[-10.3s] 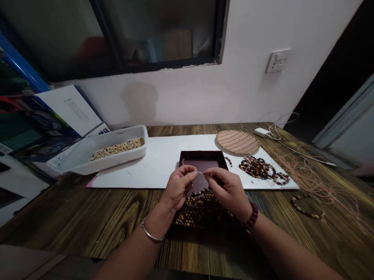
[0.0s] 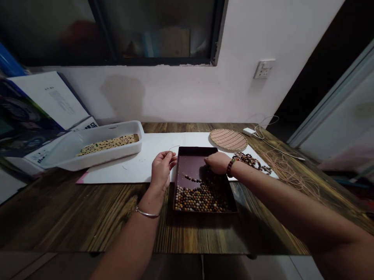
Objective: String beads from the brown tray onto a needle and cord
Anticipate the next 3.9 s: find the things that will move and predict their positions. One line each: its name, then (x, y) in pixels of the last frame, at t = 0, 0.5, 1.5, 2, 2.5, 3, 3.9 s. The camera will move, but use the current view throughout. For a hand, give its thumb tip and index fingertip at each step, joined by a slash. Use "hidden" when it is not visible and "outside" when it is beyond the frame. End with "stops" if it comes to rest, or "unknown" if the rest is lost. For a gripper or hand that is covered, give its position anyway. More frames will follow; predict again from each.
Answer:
thin cord strung with beads: (192, 179) (192, 180) (195, 177) (197, 171) (196, 169) (197, 170) (192, 182)
left hand: (173, 152)/(171, 154) (172, 151)/(170, 153) (175, 153)/(172, 155) (171, 153)/(168, 155) (170, 152)/(167, 155) (170, 151)/(166, 154) (181, 154)/(177, 156)
right hand: (212, 167)/(209, 166) (210, 161)/(204, 160) (213, 156)/(208, 157) (218, 154)/(211, 154) (221, 156)/(214, 154) (218, 158)/(214, 158) (220, 154)/(215, 153)

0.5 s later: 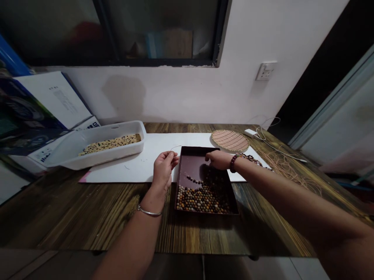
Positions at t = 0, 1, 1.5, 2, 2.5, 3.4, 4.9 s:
thin cord strung with beads: (193, 180) (197, 178) (198, 171) (197, 170) (199, 170) (193, 182) (200, 182)
left hand: (174, 151)/(172, 154) (177, 154)/(174, 155) (173, 153)/(169, 155) (172, 152)/(169, 155) (172, 151)/(168, 154) (183, 155)/(178, 156) (198, 161)/(196, 169)
right hand: (211, 162)/(206, 161) (215, 157)/(209, 158) (220, 155)/(213, 155) (223, 157)/(215, 155) (219, 158)/(215, 159) (221, 155)/(217, 154) (202, 167)/(199, 168)

